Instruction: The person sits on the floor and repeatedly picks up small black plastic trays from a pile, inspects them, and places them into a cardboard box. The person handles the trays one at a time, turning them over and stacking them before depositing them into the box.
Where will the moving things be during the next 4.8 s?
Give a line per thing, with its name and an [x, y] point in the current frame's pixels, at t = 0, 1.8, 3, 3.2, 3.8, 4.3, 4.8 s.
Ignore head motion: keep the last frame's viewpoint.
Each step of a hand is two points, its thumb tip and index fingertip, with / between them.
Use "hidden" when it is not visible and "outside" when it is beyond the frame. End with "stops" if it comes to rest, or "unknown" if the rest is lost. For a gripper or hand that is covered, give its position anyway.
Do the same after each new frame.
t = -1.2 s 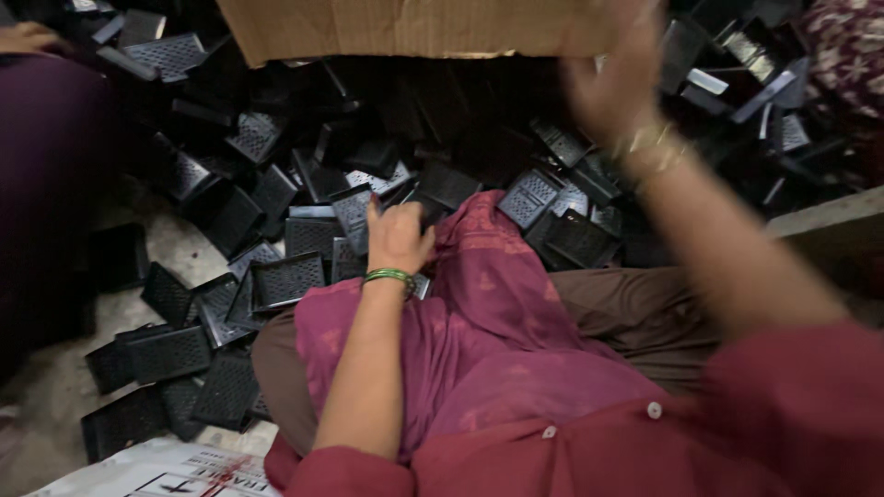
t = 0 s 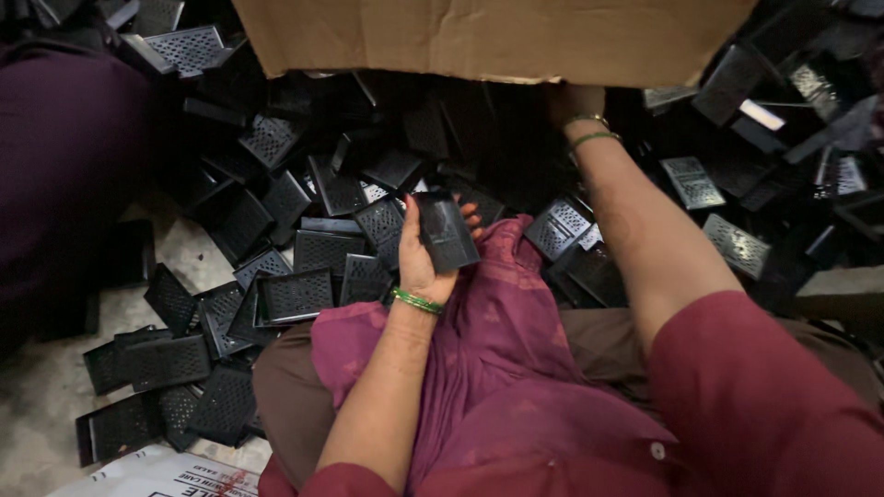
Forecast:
black plastic tray: hidden [563, 232] [486, 228] [509, 241] [501, 237] [503, 241] [507, 246]
black plastic tray: hidden hidden [580, 177] [538, 238] [523, 243] [521, 246] [518, 248]
left hand: [403, 201]/[454, 197] [255, 285]/[131, 270] [496, 237]/[470, 195] [519, 259]/[507, 217] [505, 260]/[498, 215] [511, 269]/[501, 214] [512, 285]/[503, 222]
right hand: [540, 58]/[553, 46] [594, 230]/[590, 219] [575, 186]/[585, 174] [526, 244]/[540, 220] [519, 266]/[522, 212] [516, 262]/[516, 211] [522, 283]/[516, 222]

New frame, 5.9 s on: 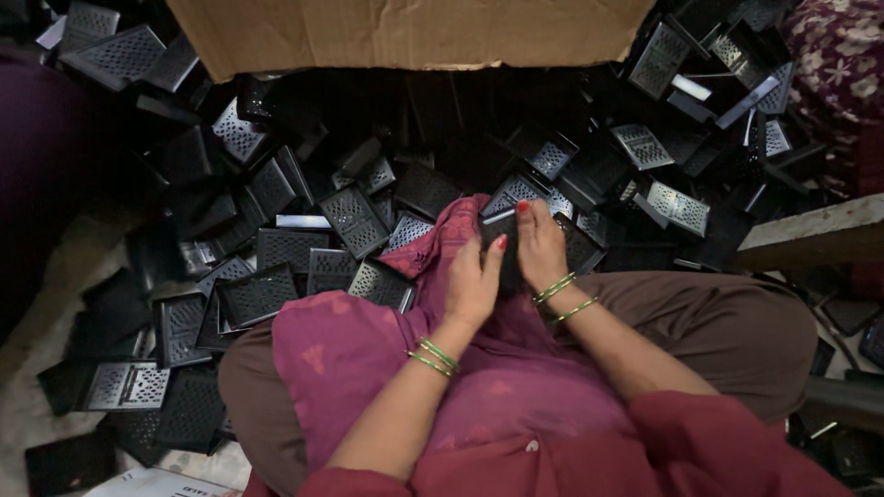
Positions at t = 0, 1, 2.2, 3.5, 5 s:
black plastic tray: [503, 246] [503, 324] stops
black plastic tray: hidden hidden [476, 221] [468, 194] [514, 339]
black plastic tray: hidden hidden [528, 150] [473, 189] hidden
left hand: [496, 238]/[482, 240] [351, 225]/[331, 230] [480, 251]/[455, 226] [462, 241]/[454, 185] [347, 224]/[332, 210]
right hand: [523, 206]/[520, 214] [499, 100]/[508, 74] [522, 184]/[537, 155] [479, 216]/[476, 165] [509, 208]/[518, 205]

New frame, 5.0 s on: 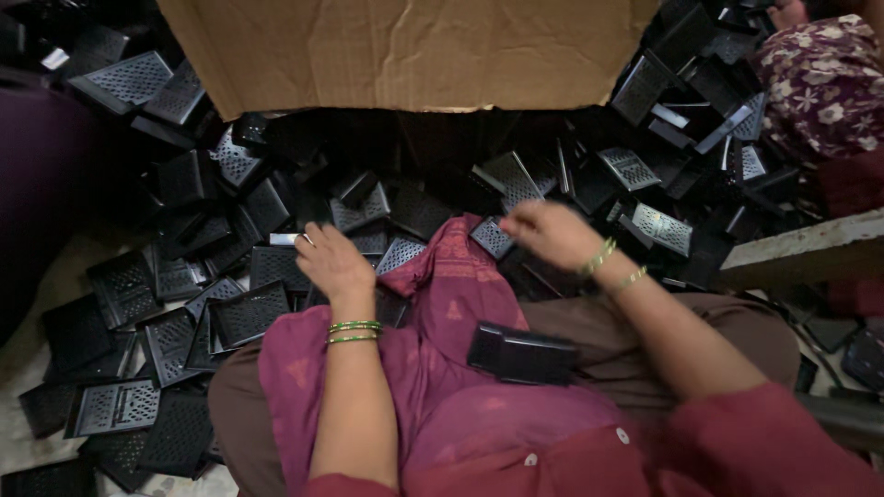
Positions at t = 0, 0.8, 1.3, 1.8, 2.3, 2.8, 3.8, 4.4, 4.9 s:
black plastic tray: hidden [346, 195] [402, 236] [414, 232] [421, 230] [413, 225] [431, 222] [421, 234] [413, 233]
left hand: [346, 244]/[331, 231] [306, 196]/[317, 184] [387, 216]/[418, 207] [389, 208]/[432, 203] [394, 210]/[421, 204] [388, 218]/[412, 211] [434, 221]/[431, 211] [398, 212]/[414, 193] [393, 218]/[420, 201]
right hand: [504, 228]/[513, 225] [523, 120]/[523, 104] [425, 231]/[429, 196] [423, 232]/[431, 188] [430, 225]/[433, 198] [414, 236]/[411, 200] [455, 211]/[449, 206] [426, 238]/[436, 204] [422, 228]/[418, 202]

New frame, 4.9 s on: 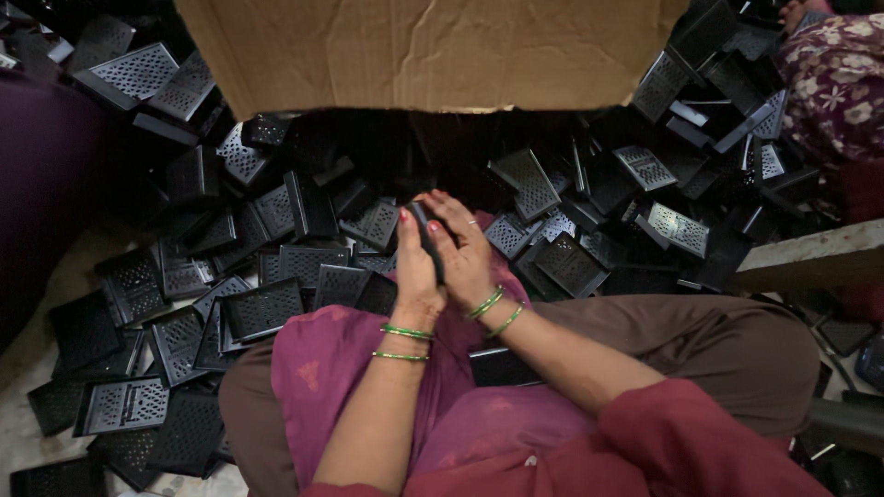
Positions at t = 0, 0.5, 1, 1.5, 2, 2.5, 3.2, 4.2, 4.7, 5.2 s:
black plastic tray: [425, 235] [454, 226] [518, 251] [591, 367] [591, 367] [591, 367] [591, 367] [591, 367] hidden hidden
black plastic tray: [430, 232] [455, 227] [521, 248] hidden hidden hidden hidden hidden hidden hidden
black plastic tray: hidden hidden [310, 206] [306, 203] [444, 222] [478, 239] [481, 225] [502, 244] hidden hidden
black plastic tray: hidden hidden hidden hidden [556, 161] [555, 202] [495, 216] [507, 245] [597, 375] [597, 375]
black perforated plastic tray: hidden hidden hidden hidden hidden hidden hidden hidden [533, 208] [497, 177]
left hand: [402, 215]/[429, 198] [458, 222]/[443, 203] [479, 237]/[470, 235] [319, 217]/[288, 208] [412, 214]/[407, 202] [478, 266]/[455, 220] [489, 253]/[479, 202] [479, 239]/[476, 234] [368, 240]/[385, 199] [440, 240]/[412, 190]
right hand: [432, 227]/[428, 200] [468, 206]/[456, 210] [528, 210]/[522, 216] [528, 214]/[547, 184] [536, 180]/[571, 137] [579, 161]/[534, 163] [480, 211]/[487, 165] [508, 204]/[519, 211] [553, 244]/[565, 222] [500, 193]/[511, 181]

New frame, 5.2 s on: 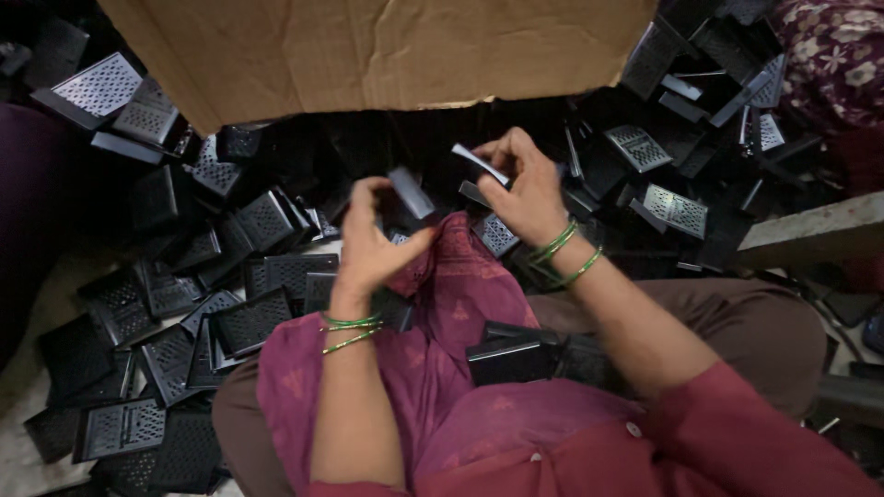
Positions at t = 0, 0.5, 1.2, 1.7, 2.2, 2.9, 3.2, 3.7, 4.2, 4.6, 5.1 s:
black plastic tray: [410, 193] [439, 234] [436, 207] [436, 207] [450, 219] [453, 235] [444, 226] [491, 270] hidden hidden hidden
black perforated plastic tray: [481, 164] [438, 184] [454, 195] [441, 211] [457, 223] [456, 240] [445, 234] [492, 279] [700, 386] stops
black plastic tray: hidden hidden hidden hidden hidden hidden hidden hidden hidden [294, 204] [314, 202]
left hand: [426, 233]/[393, 184] [414, 234]/[431, 193] [442, 228]/[432, 178] [444, 230]/[430, 179] [436, 218]/[441, 193] [423, 199]/[435, 199] [404, 198]/[425, 190] [373, 193]/[384, 207] [295, 239]/[253, 205] [312, 229]/[266, 186] [334, 219]/[282, 182]
right hand: [484, 181]/[495, 168] [462, 207]/[455, 183] [474, 178]/[457, 154] [448, 212]/[432, 164] [461, 188]/[451, 155] [459, 193]/[461, 204] [447, 208]/[447, 199] [494, 269]/[496, 236] [560, 224]/[557, 197] [475, 199]/[481, 178] [520, 197]/[532, 160]

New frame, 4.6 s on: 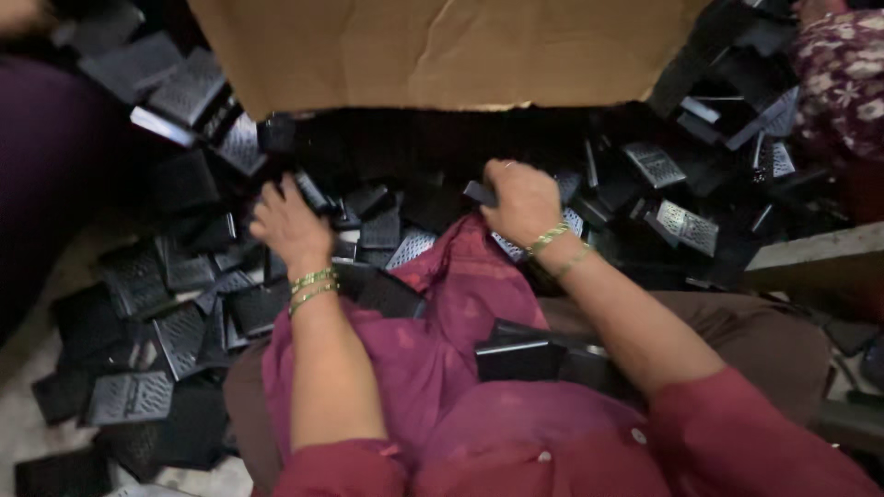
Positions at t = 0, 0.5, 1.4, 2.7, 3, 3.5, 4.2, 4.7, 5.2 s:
black plastic tray: [309, 193] [330, 193] [329, 181] [449, 207] [445, 195] [441, 185] [449, 190] [437, 200] [430, 207]
black plastic tray: hidden hidden [559, 142] [463, 197] [458, 193] [454, 185] [458, 189] [451, 197] [446, 203]
left hand: [325, 220]/[284, 174] [348, 211]/[302, 170] [309, 154]/[312, 161] [428, 193]/[461, 184] [429, 199]/[445, 183] [438, 207]/[438, 179] [457, 227]/[431, 171] [458, 240]/[424, 182] [447, 243]/[419, 183]
right hand: [489, 202]/[496, 182] [534, 203]/[548, 169] [554, 154]/[574, 133] [446, 193]/[469, 154] [441, 202]/[468, 161] [446, 202]/[460, 163] [472, 207]/[458, 161] [444, 217]/[445, 170] [437, 228]/[440, 175]

